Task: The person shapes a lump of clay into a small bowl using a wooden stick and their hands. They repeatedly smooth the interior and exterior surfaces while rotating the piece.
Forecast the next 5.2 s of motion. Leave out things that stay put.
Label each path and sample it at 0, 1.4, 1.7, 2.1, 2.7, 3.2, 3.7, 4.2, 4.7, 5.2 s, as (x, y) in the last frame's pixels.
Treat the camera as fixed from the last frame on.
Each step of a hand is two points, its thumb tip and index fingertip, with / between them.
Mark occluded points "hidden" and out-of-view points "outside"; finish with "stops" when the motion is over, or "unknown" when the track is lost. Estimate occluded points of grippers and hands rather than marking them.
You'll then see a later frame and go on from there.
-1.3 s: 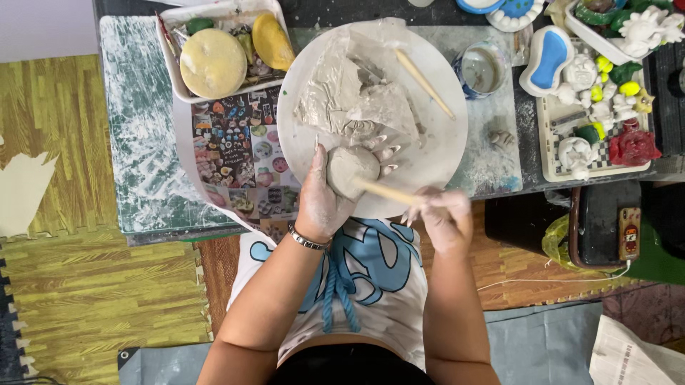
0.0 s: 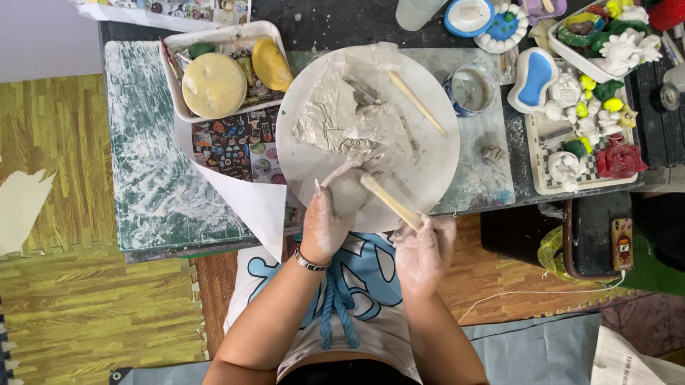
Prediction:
rounded gray clay lump: (349, 191) (360, 192) (360, 197) (350, 184) (348, 184) (350, 186) (348, 188) (351, 189) (360, 193) (365, 198)
wooden sculpting stick: (394, 203) (381, 214) (405, 196) (397, 203) (406, 206) (416, 217) (422, 208) (411, 195) (476, 136) outside
left hand: (316, 186)/(353, 167) (319, 207)/(367, 173) (321, 203)/(365, 172) (295, 169)/(348, 157) (309, 163)/(355, 152) (315, 156)/(368, 151) (313, 155)/(371, 155) (318, 169)/(354, 163) (333, 177)/(355, 172) (357, 206)/(353, 175)
right hand: (426, 227)/(424, 221) (421, 235)/(429, 224) (439, 218)/(443, 212) (430, 223)/(438, 215) (437, 227)/(443, 217) (449, 233)/(451, 221) (455, 231)/(458, 214) (442, 219)/(447, 212) (498, 162)/(507, 149) outside

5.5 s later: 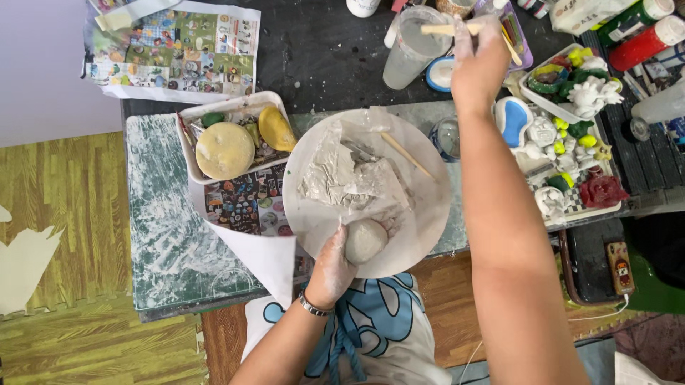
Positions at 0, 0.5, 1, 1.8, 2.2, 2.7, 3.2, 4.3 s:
rounded gray clay lump: (365, 241) (360, 235) (360, 230) (361, 233) (363, 236) (368, 234) (348, 230) (348, 230)
wooden sculpting stick: (457, 29) (456, 84) (390, 255) (391, 257) (406, 247) (395, 259) (376, 267) (407, 238)
left hand: (354, 237)/(366, 231) (330, 221)/(353, 212) (316, 217)/(360, 209) (321, 222)/(360, 214) (330, 227)/(363, 214) (334, 227)/(366, 214) (305, 212)/(360, 198) (307, 216)/(355, 202)
right hand: (460, 28)/(466, 36) (466, 101)/(464, 101) (428, 258)/(424, 256) (431, 261)/(426, 259) (444, 257)/(437, 254) (435, 265)/(429, 264) (394, 278)/(402, 282) (439, 258)/(436, 252)

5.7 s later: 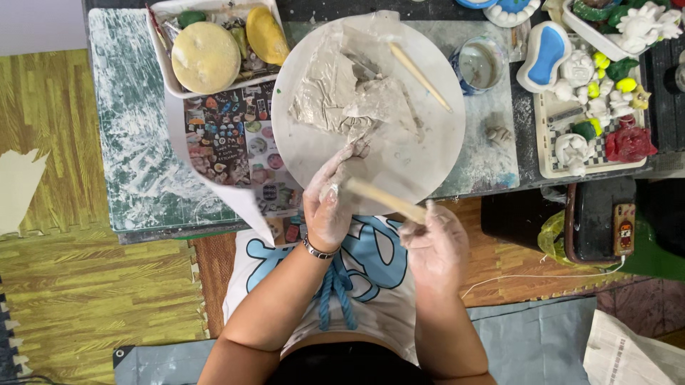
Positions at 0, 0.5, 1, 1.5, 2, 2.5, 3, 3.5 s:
rounded gray clay lump: (351, 178) (358, 180) (354, 183) (340, 174) (356, 184) (364, 186) (363, 184) (355, 167)
wooden sculpting stick: (392, 202) (383, 201) (397, 188) (399, 172) (403, 180) (404, 204) (409, 182) (390, 207)
left hand: (333, 192)/(347, 150) (342, 196)/(357, 155) (337, 190)/(356, 150) (296, 173)/(344, 142) (330, 187)/(356, 156) (348, 201)/(372, 157) (330, 185)/(367, 157) (307, 169)/(357, 133)
right hand: (438, 212)/(428, 208) (426, 210)/(413, 208) (441, 202)/(429, 204) (434, 195)/(426, 194) (442, 197)/(433, 194) (453, 208)/(443, 206) (449, 200)/(437, 200) (423, 214)/(423, 210)

